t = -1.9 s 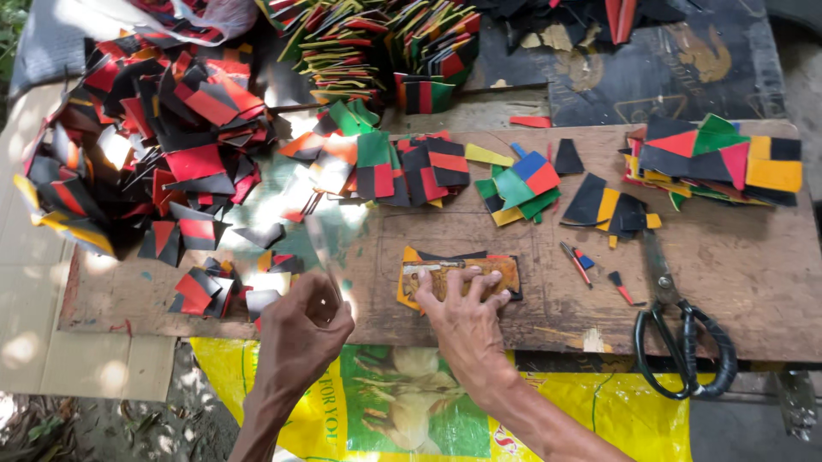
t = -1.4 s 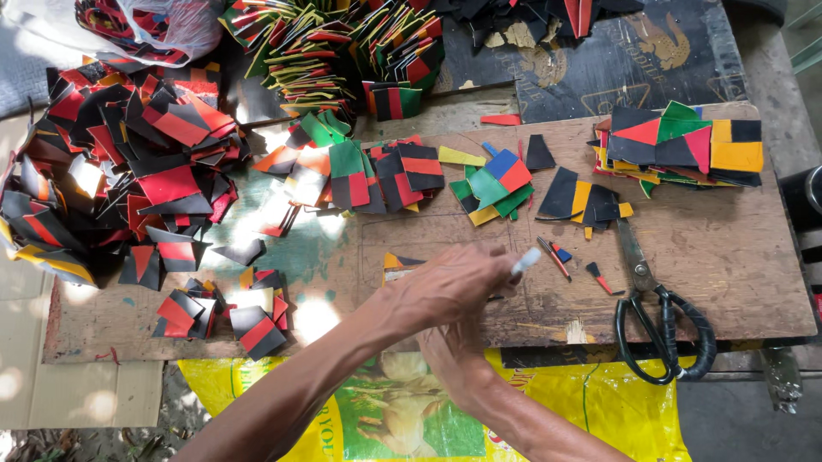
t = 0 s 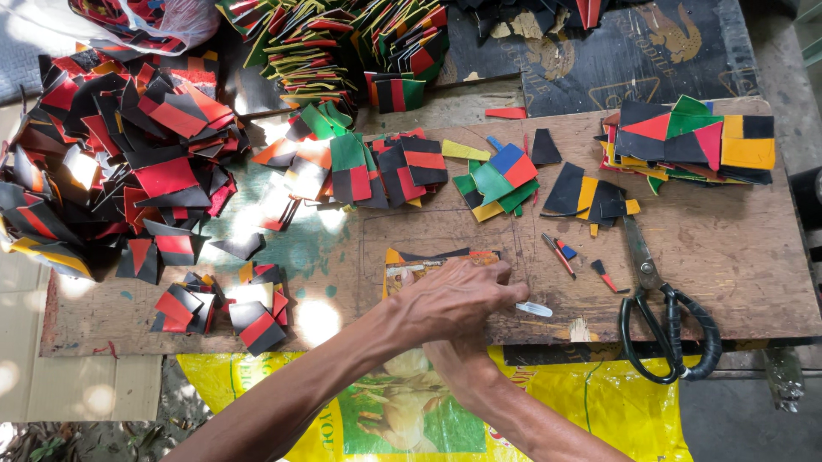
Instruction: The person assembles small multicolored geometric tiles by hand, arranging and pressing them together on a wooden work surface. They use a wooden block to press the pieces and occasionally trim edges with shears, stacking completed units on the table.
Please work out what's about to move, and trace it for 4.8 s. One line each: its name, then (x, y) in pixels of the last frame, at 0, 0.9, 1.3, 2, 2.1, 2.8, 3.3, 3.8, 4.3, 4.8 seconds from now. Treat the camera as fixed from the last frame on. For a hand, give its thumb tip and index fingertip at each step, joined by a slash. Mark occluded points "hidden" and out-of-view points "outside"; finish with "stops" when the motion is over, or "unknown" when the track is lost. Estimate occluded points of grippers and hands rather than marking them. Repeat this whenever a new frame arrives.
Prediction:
white ballpoint pen: (520, 305) (515, 281) (517, 253) (526, 242) (520, 229) (513, 229) (497, 230) (465, 241) (446, 235) (413, 241)
left hand: (501, 303)/(520, 298) (505, 293)/(517, 280) (511, 284)/(519, 273) (519, 251)/(516, 260) (513, 237)/(511, 247) (503, 252)/(517, 229) (488, 270)/(493, 238) (470, 263)/(475, 245) (463, 257)/(460, 244) (422, 254)/(424, 246)
right hand: (432, 331)/(430, 302) (428, 331)/(428, 298) (427, 331)/(427, 296) (424, 326)/(425, 288) (423, 324)/(425, 286) (422, 324)/(425, 285) (424, 324)/(424, 289) (434, 320)/(431, 283) (437, 318)/(423, 282) (437, 315)/(420, 284)

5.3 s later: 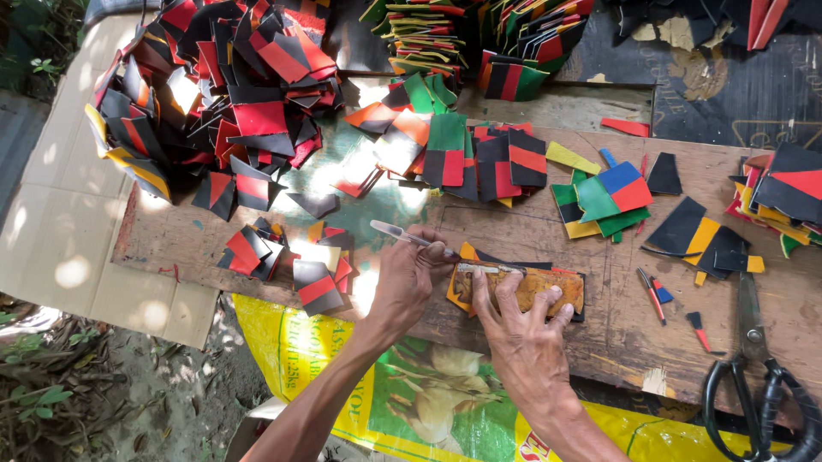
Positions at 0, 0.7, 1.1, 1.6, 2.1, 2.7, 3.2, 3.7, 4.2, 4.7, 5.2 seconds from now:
white ballpoint pen: (414, 240) (482, 252) (464, 247) (474, 249) (524, 254) (410, 272) (433, 258) (444, 267) (456, 291) stops
left hand: (440, 244)/(442, 243) (477, 261)/(476, 249) (471, 259)/(475, 248) (482, 260)/(483, 248) (519, 264)/(516, 250) (439, 269)/(441, 266) (451, 260)/(449, 252) (454, 269)/(460, 255) (443, 296)/(463, 275) stops
right hand: (506, 323)/(480, 268) (508, 320)/(486, 269) (507, 321)/(484, 267) (507, 319)/(486, 269) (501, 323)/(497, 295) (510, 315)/(480, 267) stops

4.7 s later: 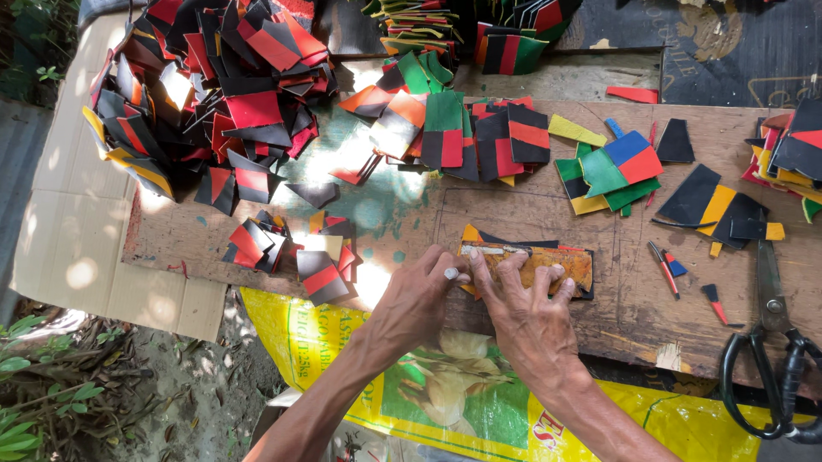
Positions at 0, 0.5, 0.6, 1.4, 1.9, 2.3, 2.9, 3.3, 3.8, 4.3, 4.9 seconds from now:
white ballpoint pen: (456, 275) (452, 274) (453, 274) (444, 278) (444, 277) (465, 275) (493, 274) (529, 286) (517, 275) (519, 273) (550, 287)
left hand: (445, 289)/(461, 268) (446, 287)/(459, 267) (447, 288)/(460, 268) (449, 291)/(464, 272) (445, 290)/(462, 272) (469, 289)/(476, 275) (491, 294)/(497, 275) (524, 322)/(526, 279) (513, 299)/(522, 279) (524, 294)/(524, 280) (544, 313)/(561, 290)

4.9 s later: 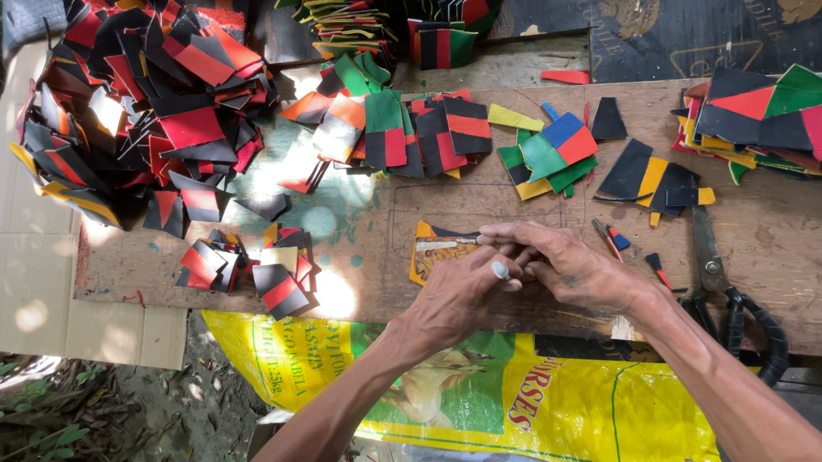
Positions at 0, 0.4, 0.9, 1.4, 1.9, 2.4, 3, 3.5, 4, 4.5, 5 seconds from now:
white ballpoint pen: (503, 272) (517, 282) (375, 234) (315, 261) (293, 272) (318, 268) (326, 273) (331, 278) (317, 287) stops
worn orange-brown rectangular block: (478, 263) (479, 263) (472, 260) (452, 262) (451, 270) (616, 297) (621, 296) (596, 314) stops
large black-handled shears: (714, 286) (714, 286) (714, 286) (714, 286) (714, 286) (714, 286) (714, 286) (714, 286) (720, 280) (687, 331) (664, 368)
yellow, orange and black tile: (434, 246) (434, 246) (434, 246) (434, 246) (434, 246) (434, 246) (434, 246) (434, 246) (434, 246) (439, 246) (417, 253)
left hand: (500, 298)/(513, 274) (508, 316)/(522, 279) (417, 270)/(413, 276) (371, 279)/(358, 293) (366, 277)/(352, 292) (367, 271)/(347, 285) (352, 272)/(343, 282) (349, 273)/(343, 282) (410, 261)/(399, 242) (433, 260)/(402, 241) (407, 260)/(388, 229)
right hand: (529, 270)/(483, 232) (526, 271)/(485, 232) (500, 278)/(480, 237) (473, 275)/(450, 231) (488, 277)/(488, 249) (618, 289)/(647, 253) (669, 311)/(679, 291) (646, 337)/(640, 316) (714, 356)/(764, 322) unknown

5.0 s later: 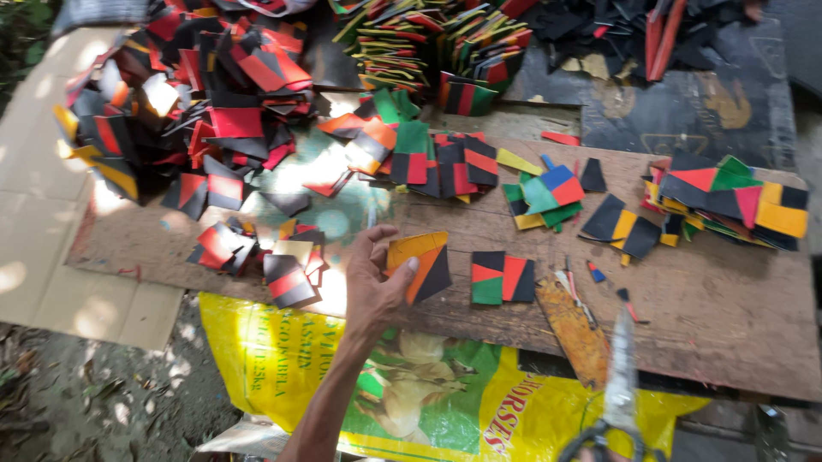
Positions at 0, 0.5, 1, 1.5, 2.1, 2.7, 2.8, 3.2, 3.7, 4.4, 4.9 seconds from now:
large black-handled shears: (618, 411) (531, 374) (507, 367) (505, 368) (511, 372) (541, 361) (553, 359) (563, 366) (537, 361) (525, 361) (525, 361)
yellow, orange and black tile: (419, 266) (457, 288) (472, 293) (471, 291) (478, 294) (518, 299) (530, 299) (499, 281) (472, 263) (495, 270) (497, 272)
left hand: (416, 262)/(403, 235) (465, 285)/(458, 262) (483, 291)/(472, 264) (481, 290)/(470, 263) (488, 292)/(477, 267) (532, 298)/(523, 271) (547, 301)/(539, 273) (491, 266)/(480, 242) (475, 274)/(466, 245) (507, 279)/(495, 248) (509, 283)/(499, 250)
right hand: (562, 437)/(584, 442) (505, 424)/(516, 408) (473, 405)/(495, 391) (475, 397)/(491, 395) (493, 392)/(493, 395) (516, 380)/(518, 394) (526, 376)/(525, 390) (536, 380)/(539, 407) (510, 382)/(516, 397) (495, 395)/(506, 383) (494, 391)/(506, 384)

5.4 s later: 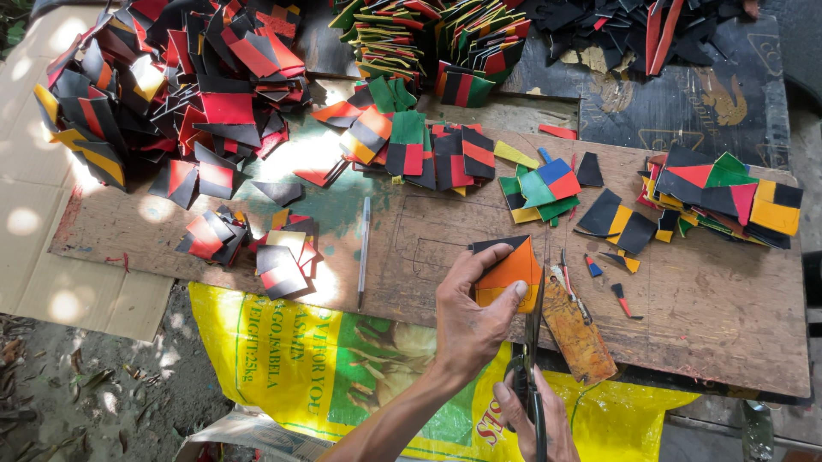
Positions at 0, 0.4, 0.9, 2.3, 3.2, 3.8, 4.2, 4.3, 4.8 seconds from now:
large black-handled shears: (529, 361) (532, 365) (533, 369) (543, 366) (636, 318) (606, 308) (611, 302) stops
yellow, orange and black tile: (506, 272) (508, 273) (508, 278) (526, 305) (436, 274) (439, 269) stops
left hand: (520, 285)/(510, 251) (524, 287)/(514, 254) (528, 291)/(516, 258) (541, 314)/(522, 292) (428, 259)/(426, 237) (417, 248)/(415, 228) (442, 264)/(434, 235) (448, 271)/(439, 238) (449, 272)/(439, 244)
right hand: (501, 385)/(506, 390) (509, 382)/(510, 392) (508, 383)/(511, 406) (519, 387)/(512, 393) (616, 356)/(659, 353) (609, 349)/(645, 329) (533, 286)/(536, 270) (508, 275)/(514, 247) (498, 271)/(506, 248)

